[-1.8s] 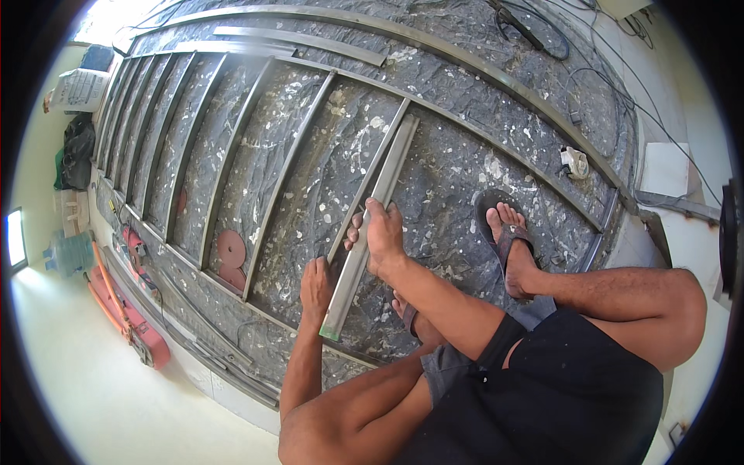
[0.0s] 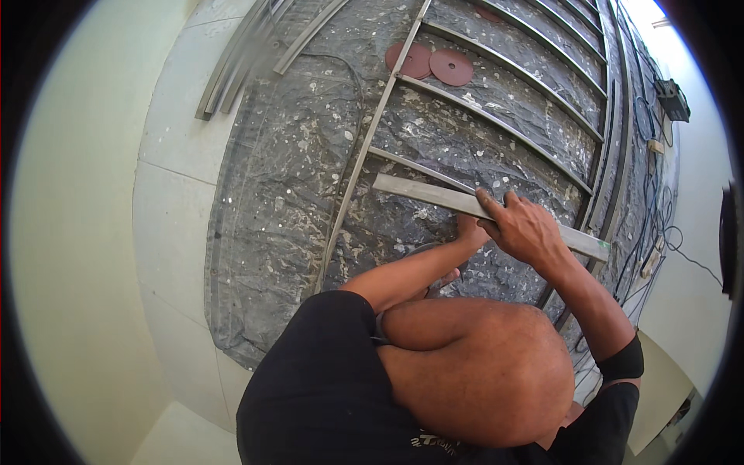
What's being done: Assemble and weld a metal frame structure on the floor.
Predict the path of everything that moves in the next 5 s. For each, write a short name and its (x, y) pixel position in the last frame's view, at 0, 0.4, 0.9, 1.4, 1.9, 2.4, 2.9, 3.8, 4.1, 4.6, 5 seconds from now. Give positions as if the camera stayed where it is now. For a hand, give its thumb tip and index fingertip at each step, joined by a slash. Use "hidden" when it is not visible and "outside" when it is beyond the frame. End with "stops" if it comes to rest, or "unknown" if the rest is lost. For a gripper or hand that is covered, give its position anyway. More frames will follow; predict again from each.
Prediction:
short steel tube with green end: (491, 210) (455, 197) (477, 193) (475, 191) (478, 185) (490, 190) (625, 310) (610, 305) (571, 292) (557, 272) (557, 278)
steel crossbar tube: (465, 188) (438, 181) (458, 182) (455, 185) (458, 185) (468, 187) (465, 196) (461, 193) (468, 194) (519, 200) (495, 198)
left hand: (472, 201)/(472, 198) (467, 198)/(474, 192) (472, 203)/(474, 187) (480, 206)/(481, 200) (480, 203)/(483, 200) (478, 202)/(483, 196) (459, 197)/(464, 188) (457, 195)/(460, 184) (491, 211)/(491, 192) (555, 235)/(545, 220) (558, 241)/(547, 229)
right hand: (469, 223)/(464, 191) (465, 211)/(457, 176) (480, 210)/(476, 177) (473, 201)/(468, 172) (478, 196)/(472, 168) (491, 204)/(488, 172) (616, 312)/(621, 296) (610, 316)/(612, 312) (562, 308)/(570, 307) (548, 277)/(560, 278) (524, 346)/(537, 350)

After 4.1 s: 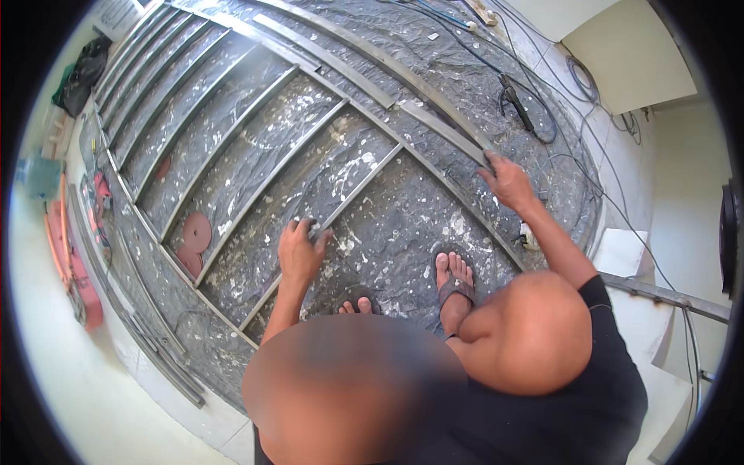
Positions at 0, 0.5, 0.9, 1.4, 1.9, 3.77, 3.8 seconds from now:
short steel tube with green end: (467, 148) (444, 150) (450, 153) stops
white tape measure: (528, 236) (528, 236) (527, 232) (525, 229) (516, 228) (486, 242) (486, 242)
steel crossbar tube: (322, 229) (348, 173) (333, 205) (313, 247) (316, 238) (318, 231) (318, 231)
left hand: (329, 232)/(313, 222) (394, 148)/(377, 152) (403, 146)/(388, 152) (404, 143)/(390, 152) (444, 206)/(432, 204) (332, 226)/(325, 219) (331, 226)/(324, 219)
right hand: (481, 168)/(487, 152) (445, 165)/(453, 148) (516, 213)/(529, 198) (519, 237)/(534, 215) (514, 223)/(509, 211) (470, 223)/(473, 221) unknown

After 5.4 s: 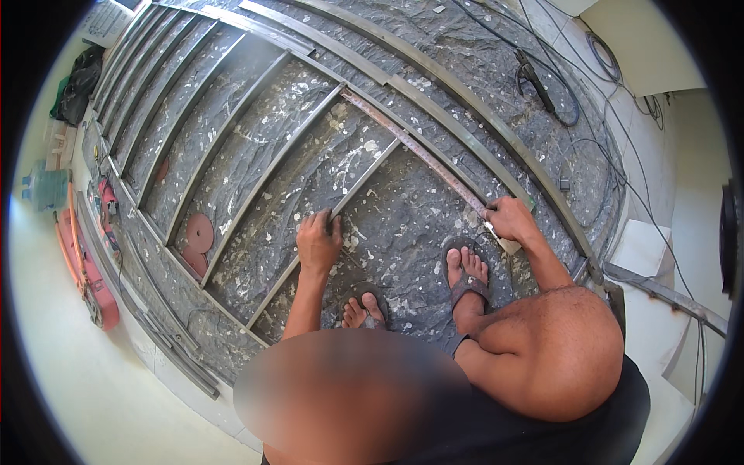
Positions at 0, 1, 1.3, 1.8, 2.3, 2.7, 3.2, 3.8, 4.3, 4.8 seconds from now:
short steel tube with green end: (465, 136) (465, 136) (465, 136) (472, 137) (528, 115) (485, 80) (481, 75) (470, 81) (317, 71) (237, 315)
white tape measure: hidden (521, 242) (531, 235) (545, 224) stops
steel crossbar tube: (324, 223) (326, 222) (328, 221) (325, 226) (321, 233) (317, 236) (318, 235) (322, 236) (323, 236) (315, 238)
left hand: (336, 218)/(329, 210) (335, 219)/(327, 210) (337, 220)/(329, 210) (330, 230)/(320, 220) (324, 234)/(321, 231) (324, 234)/(324, 230) (326, 234)/(324, 231) (331, 234)/(329, 230) (336, 223)/(336, 221) (332, 206)/(328, 189)

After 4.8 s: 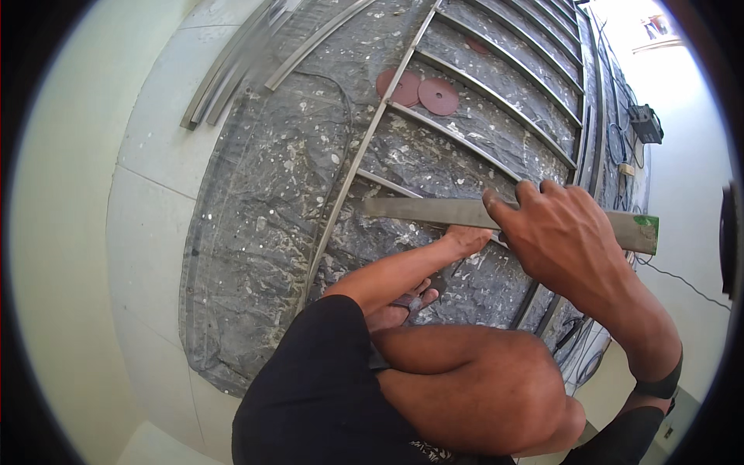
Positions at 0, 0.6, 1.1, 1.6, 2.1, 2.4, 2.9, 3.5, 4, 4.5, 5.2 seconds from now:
short steel tube with green end: (506, 216) (479, 194) (479, 190) (595, 212) (607, 322) (607, 310) (611, 328) (544, 306) stops
white tape measure: (498, 379) (498, 379) (498, 379) (498, 379) (498, 379) (498, 379) (498, 379) (498, 379) (500, 377) (516, 349) (481, 330)
steel crossbar tube: (459, 222) (443, 211) (449, 213) (465, 219) (476, 226) (476, 225) (476, 225) (532, 254) (514, 236) stops
left hand: (492, 232)/(497, 223) (505, 231)/(516, 216) (498, 226)/(502, 213) (478, 234)/(474, 232) (472, 232)/(474, 228) (468, 230)/(474, 226) (467, 230)/(474, 224) (535, 263)/(524, 248) (537, 261)/(530, 254) (504, 313)/(500, 301) (468, 321)/(463, 307)
right hand: (524, 221)/(509, 198) (482, 195)/(472, 175) (484, 199)/(473, 180) (601, 234)/(595, 193) (610, 326)/(605, 322) (611, 308)/(608, 312) (611, 341)/(612, 331) (523, 317)/(533, 318) (489, 372)/(506, 373) (506, 355)/(514, 349) (465, 339)/(471, 318)

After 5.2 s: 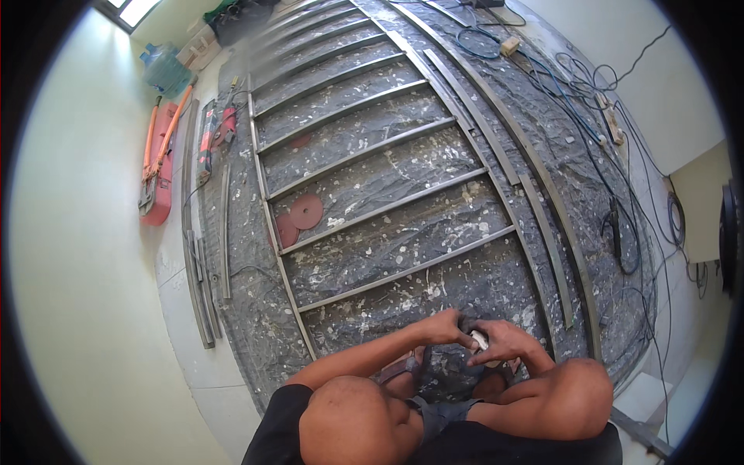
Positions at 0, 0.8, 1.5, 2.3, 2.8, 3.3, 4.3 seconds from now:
white tape measure: (479, 341) (545, 358) (543, 350) (537, 348) (538, 349) (575, 367) (583, 340)
left hand: (467, 340)/(460, 329) (397, 283)/(388, 265) (395, 280)/(393, 269) unknown
right hand: (468, 360)/(470, 334) (542, 333)/(542, 334) (540, 324)/(541, 324) (538, 324)/(538, 327) (537, 325)/(538, 326) (583, 336)/(580, 336) (600, 236)/(608, 230)

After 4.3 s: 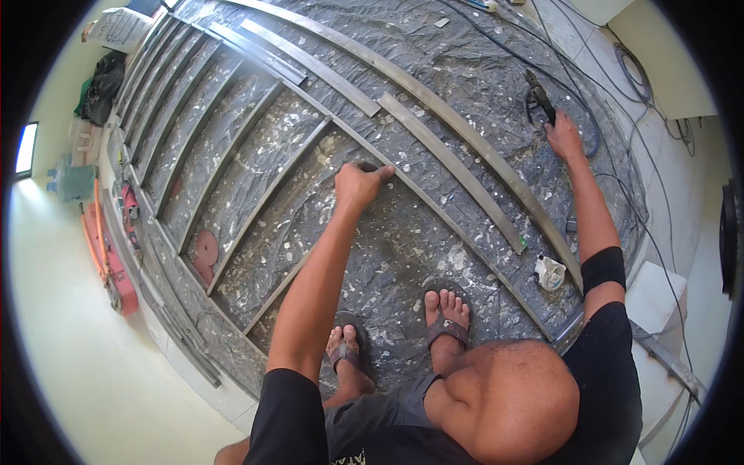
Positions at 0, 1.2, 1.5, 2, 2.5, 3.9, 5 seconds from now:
black welding electrode holder: (543, 100) (453, 196) (443, 197) (439, 196) (439, 193) (438, 196) (433, 195)
left hand: (389, 169)/(371, 174) (458, 257)/(452, 249) (338, 243)/(313, 231) (324, 244)/(317, 234) stops
right hand: (543, 122)/(552, 111) (460, 220)/(469, 201) (456, 216)/(464, 199) (452, 214)/(459, 197) stops

